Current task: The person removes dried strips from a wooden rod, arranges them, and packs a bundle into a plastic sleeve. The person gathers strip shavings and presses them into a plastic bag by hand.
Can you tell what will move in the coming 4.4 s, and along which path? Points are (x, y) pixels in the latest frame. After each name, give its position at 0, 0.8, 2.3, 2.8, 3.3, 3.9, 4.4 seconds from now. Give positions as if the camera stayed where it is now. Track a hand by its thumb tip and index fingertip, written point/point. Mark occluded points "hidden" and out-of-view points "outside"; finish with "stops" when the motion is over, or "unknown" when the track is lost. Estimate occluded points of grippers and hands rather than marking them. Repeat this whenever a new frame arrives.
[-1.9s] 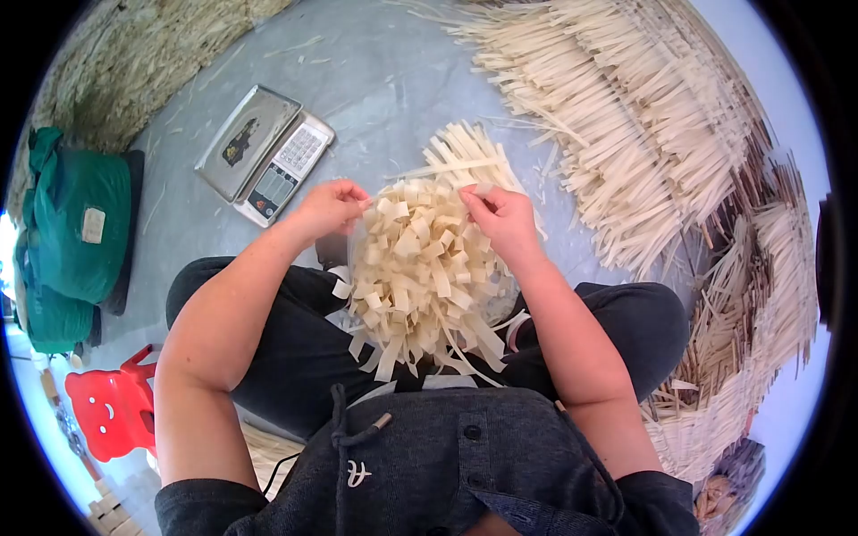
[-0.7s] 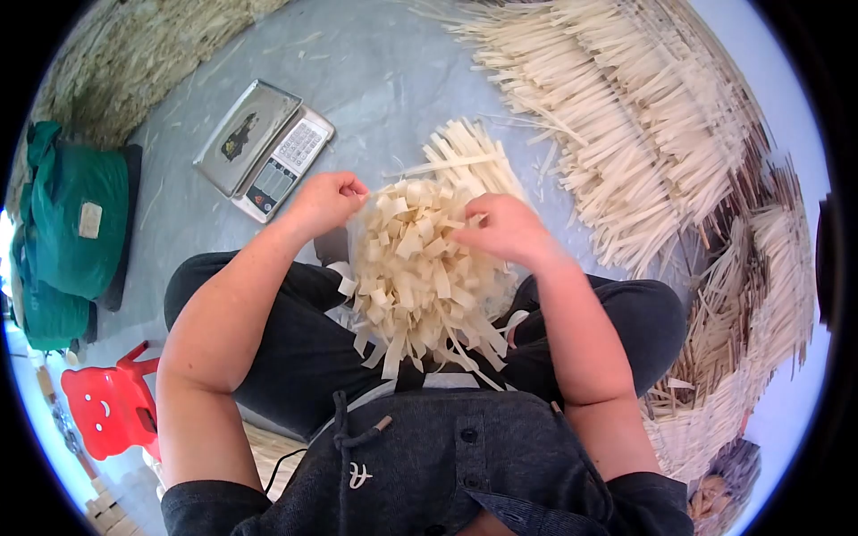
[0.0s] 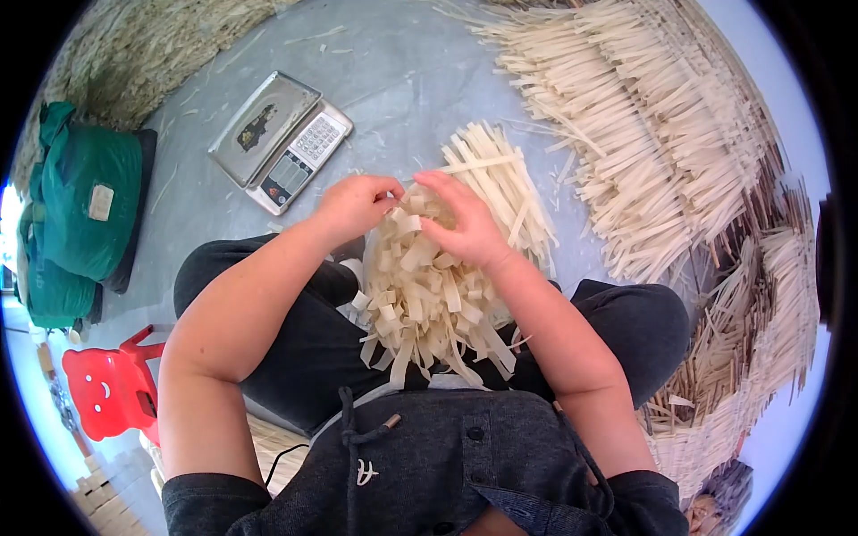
clear plastic bag of pale dried strips: (426, 275) (425, 285) (453, 287) (447, 285) (423, 194) (424, 198) (418, 182)
left hand: (391, 204)/(394, 196) (372, 237)/(366, 236) (373, 266)/(365, 265) (367, 297)/(363, 307) (368, 193)/(366, 201) (350, 180)/(348, 190) (294, 137)/(294, 158)
right hand: (422, 219)/(423, 175) (435, 230)/(426, 197) (477, 221)/(463, 212) (493, 304)/(489, 293) (472, 212)/(462, 220) (486, 197)/(479, 213) (510, 152)/(501, 173)

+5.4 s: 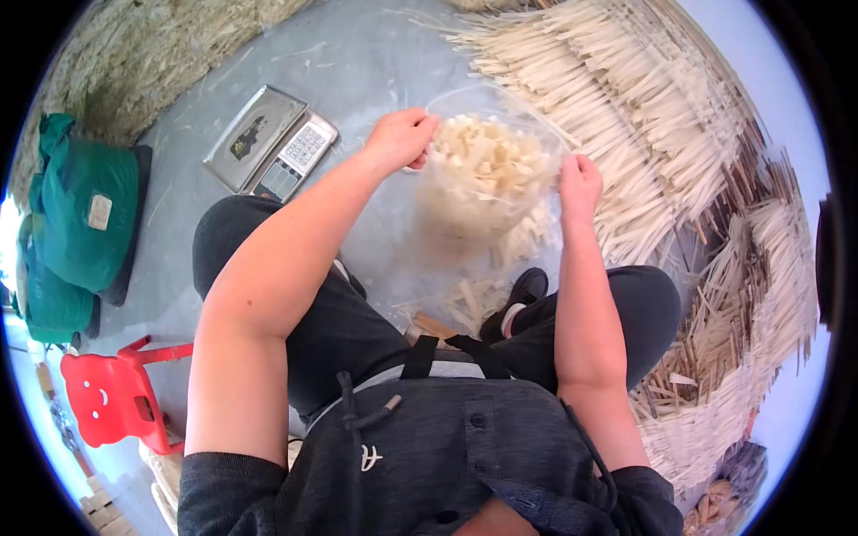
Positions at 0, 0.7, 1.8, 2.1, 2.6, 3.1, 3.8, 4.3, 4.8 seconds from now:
clear plastic bag of pale dried strips: (483, 177) (443, 160) (398, 176) (386, 181) (394, 183) (403, 185) (407, 179) (428, 179) (429, 189)
left hand: (434, 118)/(429, 138) (365, 126)/(357, 153) (361, 207)/(363, 226) (357, 212)/(357, 230) (365, 209)/(365, 228) (373, 196)/(375, 218) (370, 207)/(366, 230) (381, 218)/(374, 244) (406, 163)/(391, 169)
right hand: (567, 157)/(558, 167) (528, 136)/(532, 153) (386, 235)/(368, 212) (374, 216)/(371, 198) (404, 227)/(405, 225) (412, 246)/(414, 240) (385, 235)/(367, 212) (387, 247)/(385, 240) (490, 189)/(481, 172)

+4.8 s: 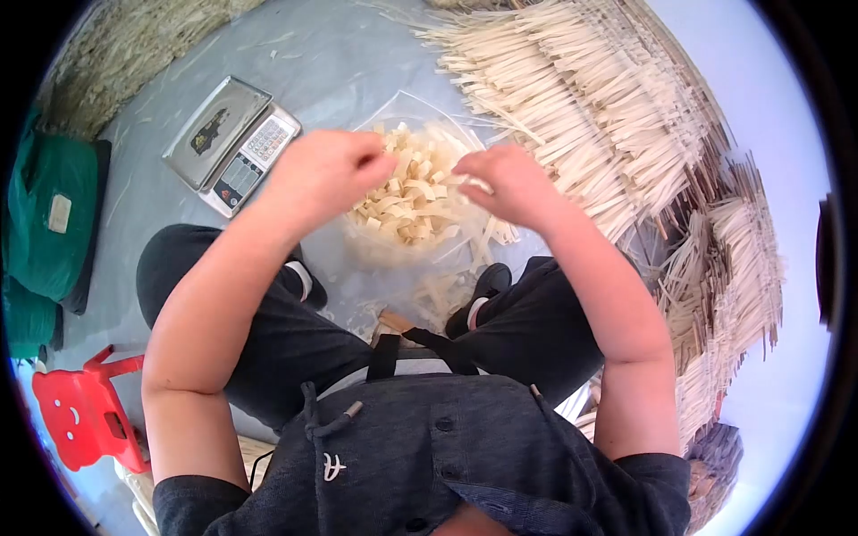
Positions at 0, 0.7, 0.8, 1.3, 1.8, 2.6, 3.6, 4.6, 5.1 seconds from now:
left hand: (390, 161)/(371, 166) (417, 218)/(412, 211) (417, 219)/(414, 210) (418, 223)/(412, 214) (405, 220)/(397, 211) (443, 215)/(442, 204) (402, 262)/(406, 252) (390, 294)/(403, 288) (339, 208)/(313, 217)
right hand: (468, 189)/(458, 171) (438, 216)/(445, 216) (438, 212)/(445, 213) (437, 217)/(437, 215) (467, 171)/(486, 173) (459, 195)/(465, 211) (419, 250)/(409, 242) (385, 271)/(358, 245) (373, 275)/(351, 254)

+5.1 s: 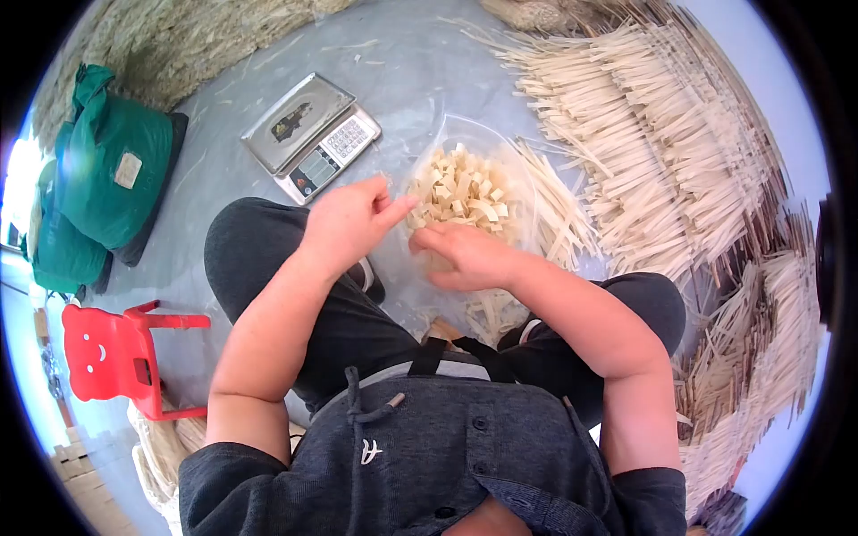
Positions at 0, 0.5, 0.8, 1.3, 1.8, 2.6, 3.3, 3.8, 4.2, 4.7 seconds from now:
clear plastic bag of pale dried strips: (465, 198) (460, 200) (461, 201) (464, 209) (474, 173) (525, 214) (509, 201) (459, 202) (466, 208) (464, 220)
left hand: (415, 205)/(389, 211) (414, 214)/(411, 240) (414, 220)/(412, 243) (406, 217)/(388, 241) (395, 132)/(387, 157) (480, 173)/(473, 193) (450, 150)/(439, 182) (418, 181)/(407, 208) (411, 178)/(401, 204) (444, 175)/(435, 201)
right hand: (436, 275)/(418, 252) (431, 258)/(416, 230) (436, 264)/(415, 233) (510, 222)/(507, 189) (550, 125)/(541, 145) (596, 196)/(591, 211) (565, 168)/(571, 191) (498, 241)/(514, 241) (496, 295)/(508, 295) (493, 174)/(501, 186)

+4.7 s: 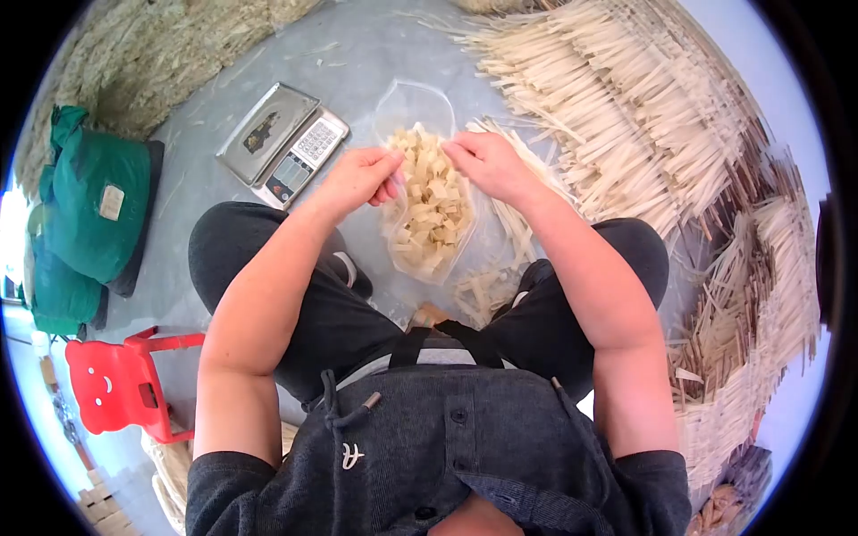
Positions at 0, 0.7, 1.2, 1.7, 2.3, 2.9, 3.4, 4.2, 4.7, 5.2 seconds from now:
clear plastic bag of pale dried strips: (425, 194) (424, 194) (432, 195) (440, 212) (453, 241) (450, 223) (449, 206) (461, 209) stops
left hand: (399, 154)/(394, 180) (412, 141)/(416, 163) (402, 145)/(406, 165) (383, 179)/(369, 201) (444, 198)/(441, 220) (433, 194)/(437, 213) (421, 173)/(424, 195) (456, 265)/(465, 257) (470, 269)/(485, 264) (463, 255)/(486, 249)
right hand: (447, 146)/(459, 157) (436, 150)/(443, 167) (441, 257)/(461, 244) (505, 176)/(527, 181) (456, 230)/(467, 248) (450, 213)/(455, 221) (460, 210)/(472, 215) (473, 312)/(498, 311) (488, 312)/(494, 312) (484, 300)/(496, 307)

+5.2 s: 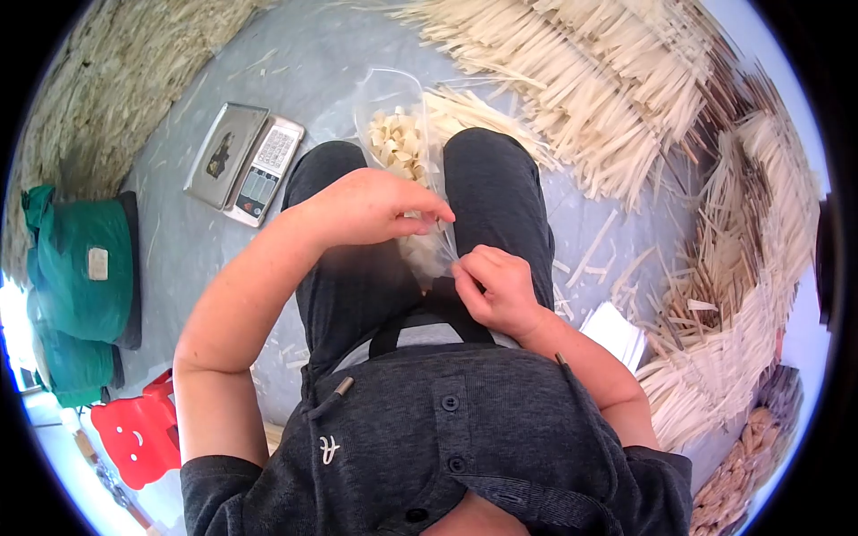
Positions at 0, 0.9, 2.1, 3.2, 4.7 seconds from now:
left hand: (422, 230)/(445, 218) (425, 229)/(441, 220) (423, 219)/(432, 210) (404, 206)/(410, 202) (423, 239)/(419, 236)
right hand: (457, 272)/(470, 277) (459, 270)/(466, 268) (446, 237)/(453, 235) (453, 255)/(460, 254) (457, 266)/(463, 266)

